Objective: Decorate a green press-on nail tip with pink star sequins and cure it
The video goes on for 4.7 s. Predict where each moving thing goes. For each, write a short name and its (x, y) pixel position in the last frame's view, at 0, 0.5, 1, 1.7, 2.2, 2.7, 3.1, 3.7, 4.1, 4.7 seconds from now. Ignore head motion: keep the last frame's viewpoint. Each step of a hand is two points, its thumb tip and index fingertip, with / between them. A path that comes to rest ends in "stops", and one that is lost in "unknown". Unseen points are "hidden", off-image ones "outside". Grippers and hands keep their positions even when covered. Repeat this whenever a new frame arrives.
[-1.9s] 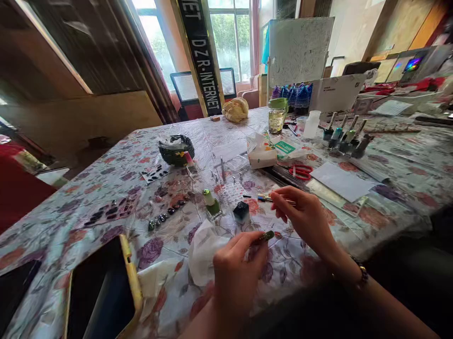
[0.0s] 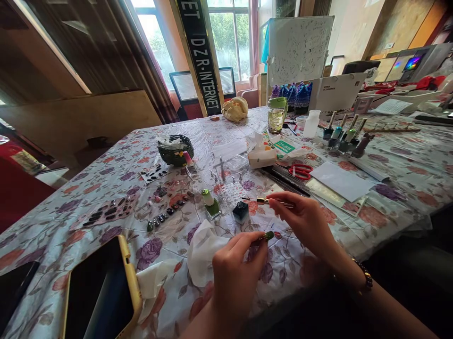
green press-on nail tip: (268, 235) (268, 235) (266, 234) (262, 228) stops
gold polish brush cap: (273, 202) (269, 203) (287, 200) (306, 224) (297, 229) (298, 230) (305, 228) (299, 228) (306, 227) (297, 227)
right hand: (271, 202)/(266, 201) (267, 207)/(261, 202) (285, 207)/(281, 199) (302, 221)/(304, 224) (291, 229)/(295, 228) (291, 230)/(295, 228) (298, 228)/(302, 227) (292, 228)/(295, 227) (299, 227)/(303, 227) (291, 227)/(294, 226)

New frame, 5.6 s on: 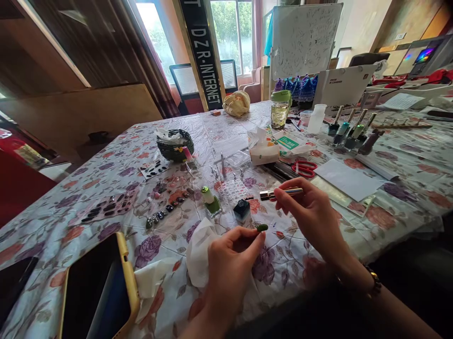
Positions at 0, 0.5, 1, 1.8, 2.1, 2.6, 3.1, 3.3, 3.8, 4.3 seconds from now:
gold polish brush cap: (280, 193) (271, 195) (278, 193) (270, 195) (271, 195) (292, 193) (300, 219) (298, 221) (306, 217) (304, 219)
right hand: (277, 191)/(279, 193) (266, 193)/(268, 196) (274, 189)/(276, 192) (270, 184)/(278, 198) (271, 183)/(278, 197) (295, 180)/(300, 196) (297, 203)/(308, 223) (295, 205)/(306, 223) (302, 203)/(312, 221) (301, 204)/(311, 223)

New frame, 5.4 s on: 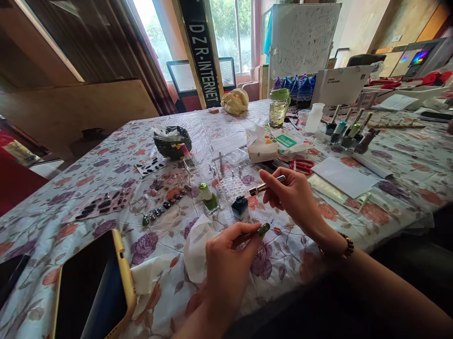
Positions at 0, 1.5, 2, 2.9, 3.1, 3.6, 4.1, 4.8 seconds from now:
gold polish brush cap: (265, 186) (286, 191) (301, 221) (314, 218) (305, 217) (301, 219) (306, 204) (267, 185)
left hand: (263, 233)/(263, 228) (254, 231)/(259, 222) (253, 229)/(259, 223) (256, 232)/(261, 227) stops
right hand: (265, 172)/(272, 189) (284, 185)/(288, 186) (297, 204)/(311, 229) (309, 202)/(322, 227) (298, 199)/(312, 224) (293, 202)/(309, 224) (300, 189)/(313, 211) (261, 174)/(271, 187)

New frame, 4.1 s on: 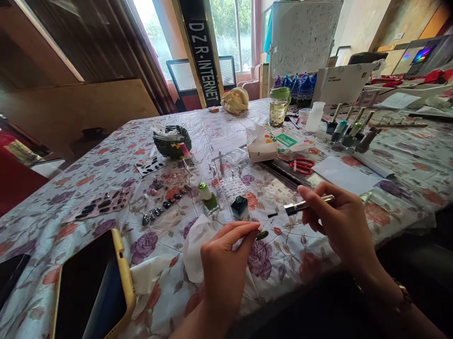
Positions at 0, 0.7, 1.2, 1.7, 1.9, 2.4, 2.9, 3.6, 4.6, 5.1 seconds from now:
green press-on nail tip: (262, 234) (263, 234) (263, 234) (260, 226) (256, 222) (258, 223) (259, 223) (260, 224) (270, 234) (265, 228)
gold polish brush cap: (306, 204) (267, 185) (269, 185) (268, 189) (271, 191) (304, 215) (300, 218) (298, 216) (263, 184) (238, 185)
left hand: (256, 232)/(262, 227) (257, 232)/(264, 227) (256, 232)/(263, 227) (256, 230)/(260, 223) (254, 227)/(256, 219) (254, 227)/(257, 221) (255, 229)/(257, 222) (256, 228)/(257, 222) (262, 238)/(270, 235) (259, 234)/(266, 236)
right hand: (301, 189)/(313, 211) (261, 174)/(270, 187) (265, 175)/(275, 186) (262, 185)/(268, 191) (264, 190)/(271, 194) (300, 197)/(314, 223) (293, 201)/(308, 226) (294, 198)/(306, 223) (258, 172)/(269, 188) (229, 176)/(242, 182)

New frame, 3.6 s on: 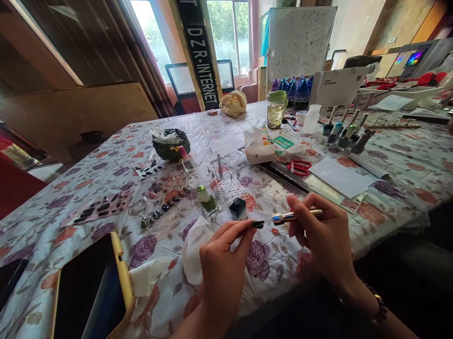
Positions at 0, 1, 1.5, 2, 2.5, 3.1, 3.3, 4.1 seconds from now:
green press-on nail tip: (258, 225) (268, 235) (264, 230) (258, 229) stops
gold polish brush cap: (294, 217) (261, 186) (238, 187) (235, 191) (236, 194) (236, 196) (237, 197) (238, 189)
dark square gel polish bottle: (238, 209) (238, 209) (238, 209) (238, 209) (238, 209) (238, 209) (239, 211) (239, 199)
left hand: (254, 229)/(255, 223) (261, 239)/(268, 237) (257, 235)/(265, 238) (254, 238)/(261, 248) (244, 237)/(246, 240) (240, 216)/(235, 204) (239, 213)/(238, 207) (229, 205)/(235, 195)
right hand: (290, 199)/(302, 224) (256, 174)/(266, 190) (228, 178)/(240, 184) (222, 199)/(226, 193) (228, 193)/(227, 186) (235, 193)/(236, 200) (230, 182)/(235, 191) (246, 181)/(243, 185)

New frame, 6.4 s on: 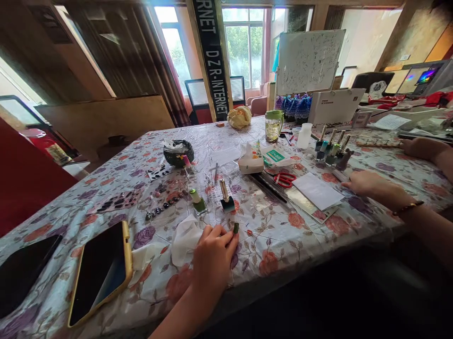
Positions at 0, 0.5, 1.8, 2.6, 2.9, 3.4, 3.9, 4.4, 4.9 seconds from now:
green press-on nail tip: (236, 228) (234, 228) (231, 230) (230, 231) (230, 232) (227, 233) (229, 230) stops
white handheld UV lamp: (317, 174) (296, 170) (230, 196) (230, 198) (237, 201) (246, 206) stops
left hand: (236, 235)/(237, 244) (236, 234)/(235, 240) (225, 239)/(226, 233) (223, 237)/(227, 236) (223, 237)/(228, 234) (221, 242)/(226, 241) (222, 239)/(226, 236) stops

